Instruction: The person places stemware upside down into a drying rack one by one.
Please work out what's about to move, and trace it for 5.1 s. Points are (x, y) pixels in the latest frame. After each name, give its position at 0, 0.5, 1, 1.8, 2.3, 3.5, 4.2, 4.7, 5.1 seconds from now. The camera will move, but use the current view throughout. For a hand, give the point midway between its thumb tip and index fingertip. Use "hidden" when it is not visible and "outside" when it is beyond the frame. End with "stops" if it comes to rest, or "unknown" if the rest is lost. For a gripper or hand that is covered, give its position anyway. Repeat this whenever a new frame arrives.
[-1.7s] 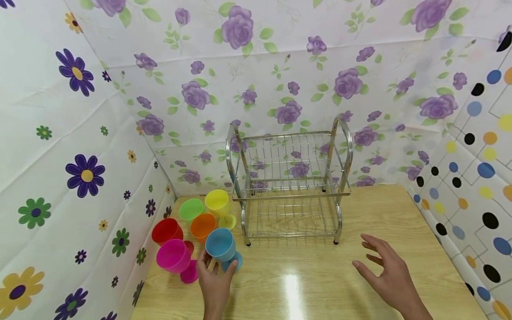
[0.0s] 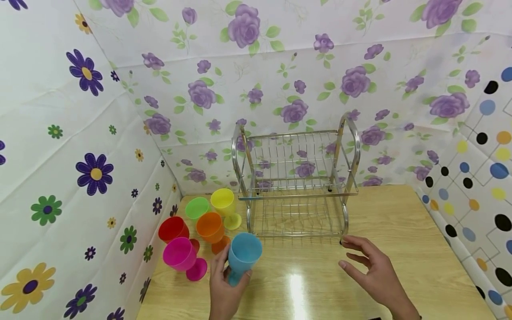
blue plastic goblet: (242, 257) (269, 259) (284, 266) (291, 272) (292, 259) (286, 259) (285, 249) (283, 228) (289, 206)
left hand: (239, 252) (265, 256) (284, 262) (294, 266) (281, 260) (277, 253) (276, 243) (276, 222) (282, 201)
right hand: (336, 246) (329, 247) (321, 252) (302, 264) (308, 256) (310, 253) (316, 242) (326, 231) (337, 220)

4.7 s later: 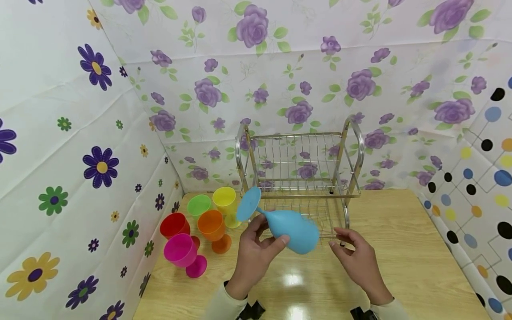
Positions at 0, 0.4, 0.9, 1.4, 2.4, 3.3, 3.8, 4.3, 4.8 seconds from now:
blue plastic goblet: (285, 228) (292, 205) (303, 177) (312, 162) (326, 163) stops
left hand: (278, 221) (285, 200) (295, 173) (305, 157) (322, 159) (314, 155) (287, 176) (246, 210) (192, 237)
right hand: (327, 232) (338, 222) (341, 219) stops

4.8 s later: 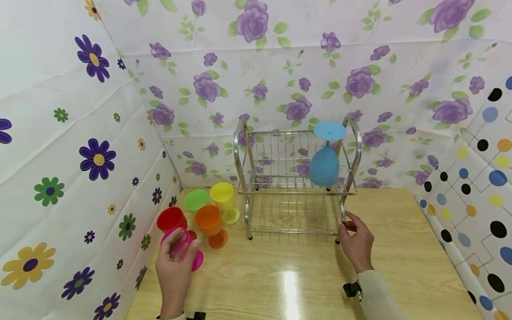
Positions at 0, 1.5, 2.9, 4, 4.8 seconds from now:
pink plastic goblet: (181, 246) (180, 246) (205, 248) (273, 254) (286, 261)
left hand: (189, 231) (179, 245) (203, 244) (271, 254) (284, 261)
right hand: (338, 216) (337, 215) (340, 219) (308, 246) (298, 259)

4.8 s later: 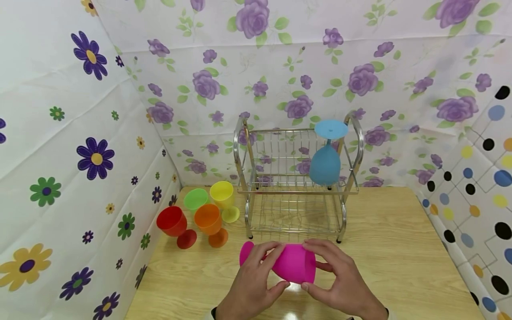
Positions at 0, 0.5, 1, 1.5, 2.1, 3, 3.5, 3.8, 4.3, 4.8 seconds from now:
pink plastic goblet: (286, 263) (287, 249) (288, 249) (283, 250) (283, 233) (277, 174) (283, 158) (286, 156) (291, 160) (291, 160)
left hand: (284, 262) (271, 254) (269, 245) (272, 242) (271, 225) (269, 169) (276, 150) (282, 149) (289, 155) (288, 155)
right hand: (298, 260) (306, 248) (309, 245) (305, 246) (314, 234) (335, 221) (338, 215) stops

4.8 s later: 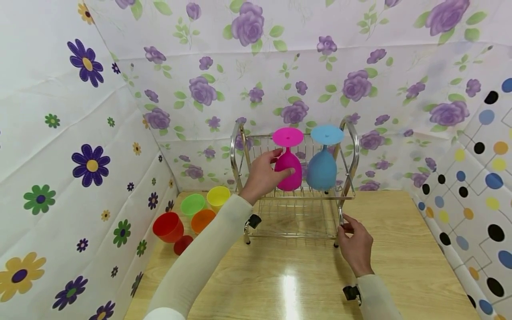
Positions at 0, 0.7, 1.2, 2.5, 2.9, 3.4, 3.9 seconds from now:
orange plastic goblet: (202, 220) (202, 220) (202, 220) (207, 227) stops
left hand: (284, 159) (250, 166) (207, 199) (202, 226) (206, 225) (205, 226) (205, 229)

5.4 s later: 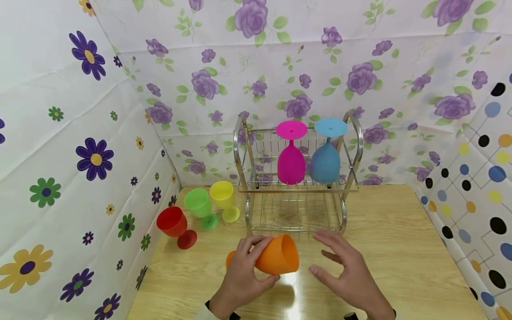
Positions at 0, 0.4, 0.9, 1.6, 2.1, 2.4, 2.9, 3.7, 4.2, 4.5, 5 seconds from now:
orange plastic goblet: (272, 257) (281, 263) (286, 256) (290, 247) (286, 248) (282, 248) (281, 245) (254, 192) (253, 172) (256, 164) (256, 158)
left hand: (273, 255) (285, 260) (287, 257) (272, 252) (271, 247) (273, 244) (271, 239) (247, 192) (247, 171) (249, 163) (251, 157)
right hand: (307, 247) (297, 261) (301, 257) (312, 248) (312, 248) (308, 249) (309, 246) (324, 228) (330, 222) (333, 218) (338, 217)

